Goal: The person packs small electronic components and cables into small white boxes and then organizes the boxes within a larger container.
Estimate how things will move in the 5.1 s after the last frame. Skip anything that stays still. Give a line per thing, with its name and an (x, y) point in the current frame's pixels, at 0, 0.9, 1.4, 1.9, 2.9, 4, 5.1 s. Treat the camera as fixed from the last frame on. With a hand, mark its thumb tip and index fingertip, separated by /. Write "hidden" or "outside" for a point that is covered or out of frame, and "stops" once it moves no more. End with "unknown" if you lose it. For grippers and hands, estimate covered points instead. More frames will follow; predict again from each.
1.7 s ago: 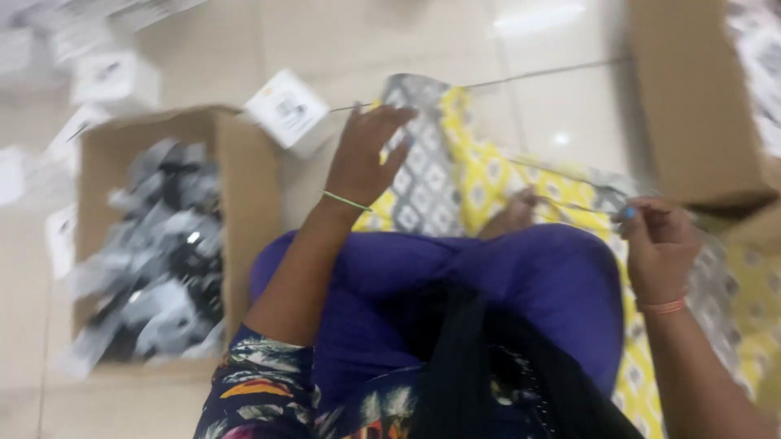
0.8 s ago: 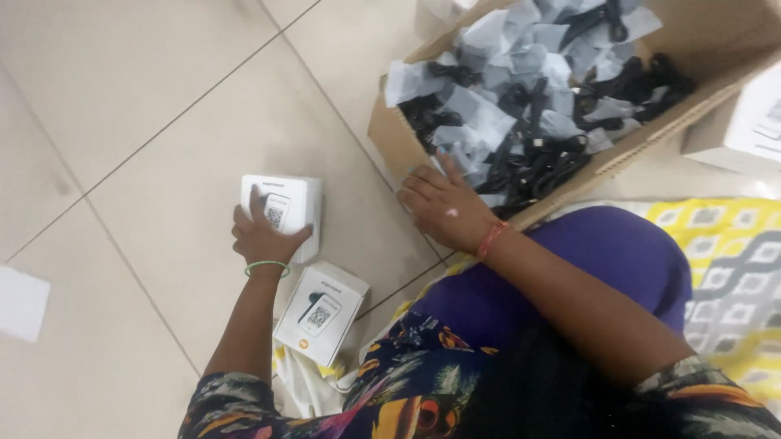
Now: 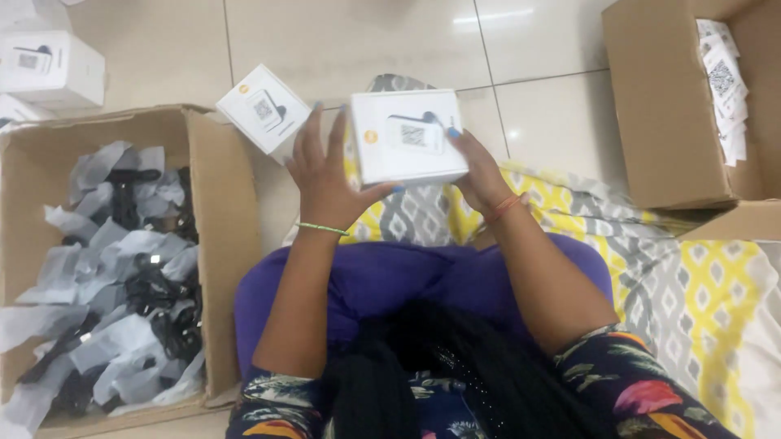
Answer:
white product box with QR code picture: (408, 137) (401, 127) (388, 109) (398, 117) (405, 113) (424, 134) (424, 134)
left hand: (394, 196)/(350, 116) (387, 150)/(393, 129) (395, 156)/(378, 112) (370, 110)/(365, 103) (350, 118)/(318, 62) (201, 182)/(189, 166) (393, 204)/(405, 178)
right hand: (444, 134)/(432, 119) (420, 140)/(428, 154) (428, 103)/(413, 116) (428, 172)/(405, 167) (413, 106)/(413, 97) (250, 175)/(240, 177) (460, 193)/(452, 180)

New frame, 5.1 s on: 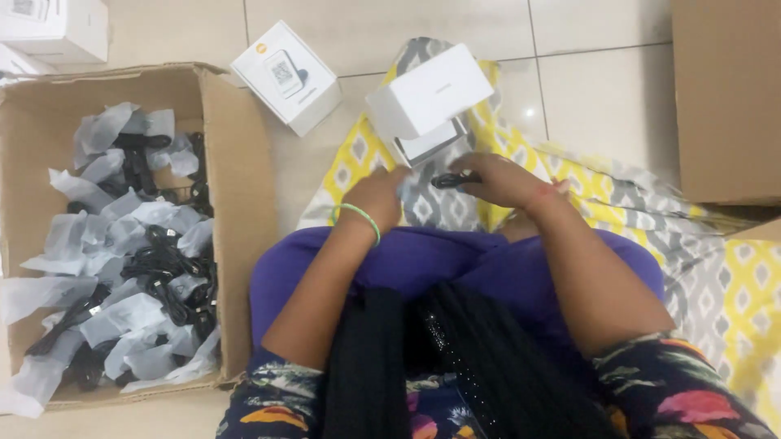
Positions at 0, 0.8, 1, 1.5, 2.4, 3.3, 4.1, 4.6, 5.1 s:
white product box with QR code picture: (425, 112) (427, 105) (428, 99) (412, 93) (423, 92) (413, 90) (421, 95) stops
coiled black cable: (454, 179) (468, 115) (455, 132) (408, 143) (424, 141) (407, 126) hidden hidden hidden
small adapter in translucent wrap: (406, 185) (388, 158) (383, 151) (371, 133) (402, 161) (427, 133) hidden hidden hidden
left hand: (388, 198)/(401, 170) (395, 161)/(366, 91) (401, 141)/(368, 83) (395, 130)/(358, 90) (404, 132)/(393, 113) (394, 108)/(370, 64) (391, 108)/(378, 64) (396, 108)/(379, 67) (395, 103)/(368, 61)
right hand: (460, 187)/(452, 172) (447, 126)/(452, 114) (453, 114)/(446, 101) (430, 144)/(417, 132) (407, 157)/(402, 146) (436, 119)/(442, 102) (432, 125)/(431, 115) (437, 128)/(434, 126) (411, 115)/(417, 98)

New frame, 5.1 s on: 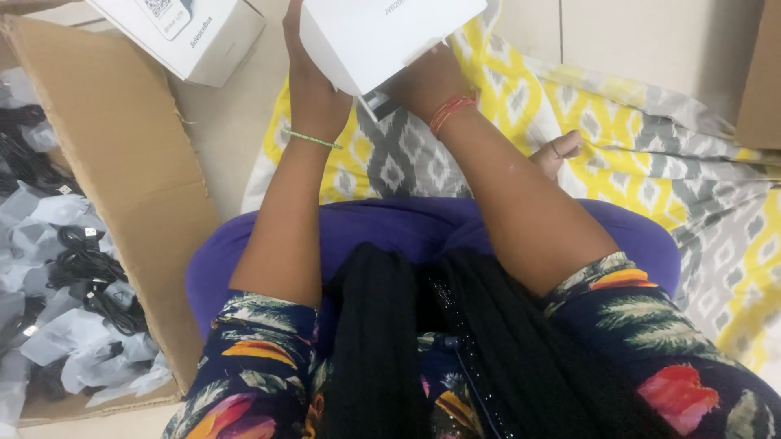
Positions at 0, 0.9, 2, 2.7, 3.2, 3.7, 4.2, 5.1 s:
white product box with QR code picture: (384, 43) (381, 49) (403, 52) (387, 39) (392, 44) (387, 49) (392, 66) (665, 39)
left hand: (354, 54)/(310, 3) (354, 61)/(322, 4) (370, 69)/(335, 14) (334, 52)/(311, 15) (350, 50)/outside (355, 61)/outside (306, 85)/(296, 21) (577, 150)/(572, 16)
right hand: (377, 66)/(382, 43) (429, 77)/(417, 68) (385, 61)/(383, 36) outside (458, 14)/outside (436, 39)/(445, 4) (475, 64)/outside (678, 106)/(731, 51)

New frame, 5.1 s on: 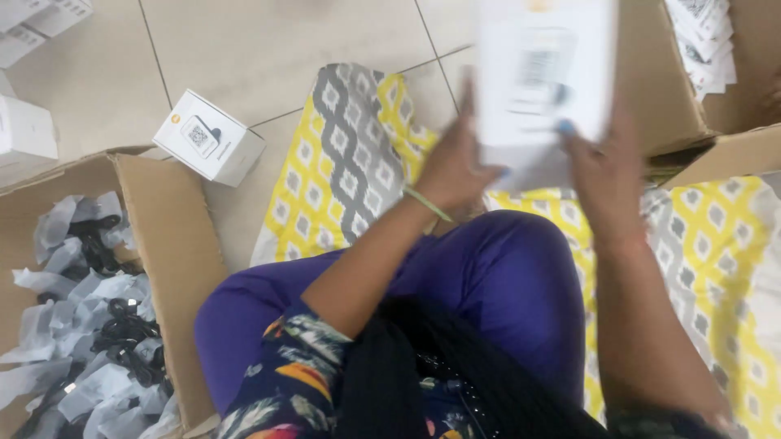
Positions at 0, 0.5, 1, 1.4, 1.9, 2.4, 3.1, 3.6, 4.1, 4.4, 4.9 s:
white product box with QR code picture: (544, 88) (710, 270) hidden hidden hidden hidden hidden hidden hidden hidden hidden
white product box with QR code picture: hidden hidden outside outside outside outside outside outside (178, 25) outside (367, 44)
left hand: (511, 177)/(478, 80) (654, 238)/(714, 203) (112, 302)/(20, 303) outside outside outside outside outside (237, 112)/(253, 82) (381, 87)/(343, 73) (356, 103)/(323, 106)
right hand: (568, 134)/(599, 92) (665, 285)/(738, 297) (361, 231)/(341, 191) outside outside/(275, 422) outside outside outside (389, 157)/(339, 99) (439, 87)/(414, 53) (429, 86)/(423, 51)

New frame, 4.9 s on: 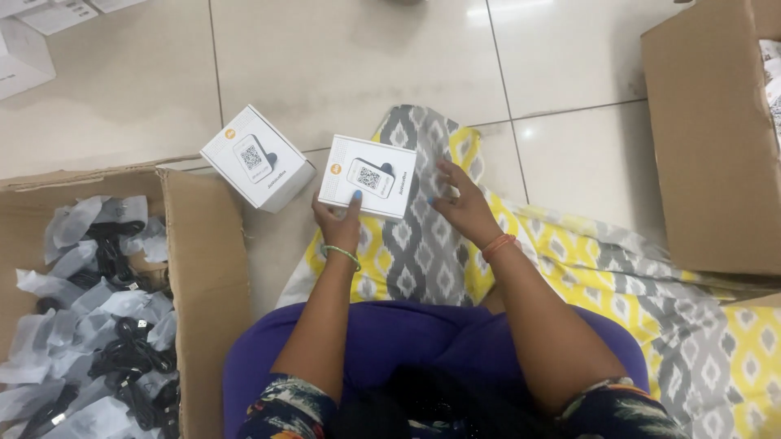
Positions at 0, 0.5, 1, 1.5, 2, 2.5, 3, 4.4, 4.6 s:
white product box with QR code picture: (367, 178) (396, 176) (402, 166) (412, 169) (423, 157) (418, 167) (394, 178) (412, 178) (415, 177)
left hand: (353, 196)/(320, 191) (382, 199)/(349, 170) (392, 189)/(357, 171) (416, 228)/(392, 158) (404, 201)/(380, 154) (395, 186)/(394, 161) (349, 154)/(355, 149) (398, 213)/(368, 150) (396, 211)/(369, 148)
right hand: (431, 206)/(430, 168) (425, 201)/(432, 183) (430, 185)/(428, 199) (456, 169)/(447, 171) (410, 215)/(401, 180) (424, 216)/(432, 180) (418, 235)/(417, 222) (424, 196)/(400, 154) (425, 207)/(398, 161)

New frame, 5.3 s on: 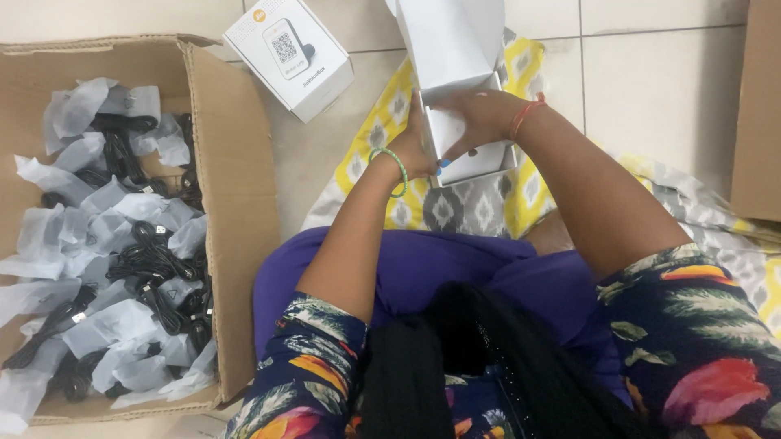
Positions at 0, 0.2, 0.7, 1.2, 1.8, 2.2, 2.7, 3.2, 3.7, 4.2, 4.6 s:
white product box with QR code picture: (467, 124) (469, 125) (467, 121) (470, 117) (461, 145) stops
white folded cardboard insert: (469, 140) (470, 138) (557, 85) (495, 161) stops
small adapter in translucent wrap: hidden hidden hidden hidden hidden hidden (136, 142) (57, 171) (80, 224) (85, 203) (356, 131)
coiled black cable: hidden hidden hidden hidden hidden hidden hidden hidden hidden (194, 122) (489, 134)
left hand: (434, 170)/(409, 91) (433, 170)/(410, 92) (432, 165)/(412, 89) (451, 164)/(441, 100) (188, 126)/(177, 104) (153, 165)/(154, 143) (171, 161)/(162, 139) (60, 196)/(42, 182) (34, 237)/(52, 221) (103, 205)/(56, 202) (383, 146)/(351, 111)
right hand: (451, 165)/(434, 104) (451, 163)/(439, 105) (557, 89)/(545, 45) (492, 132)/(483, 98) (400, 92)/(403, 92) (193, 155)/(185, 155) (198, 185)/(195, 185) (173, 183)/(157, 174) (203, 192)/(195, 187) (224, 138)/(195, 116) (494, 139)/(488, 131)

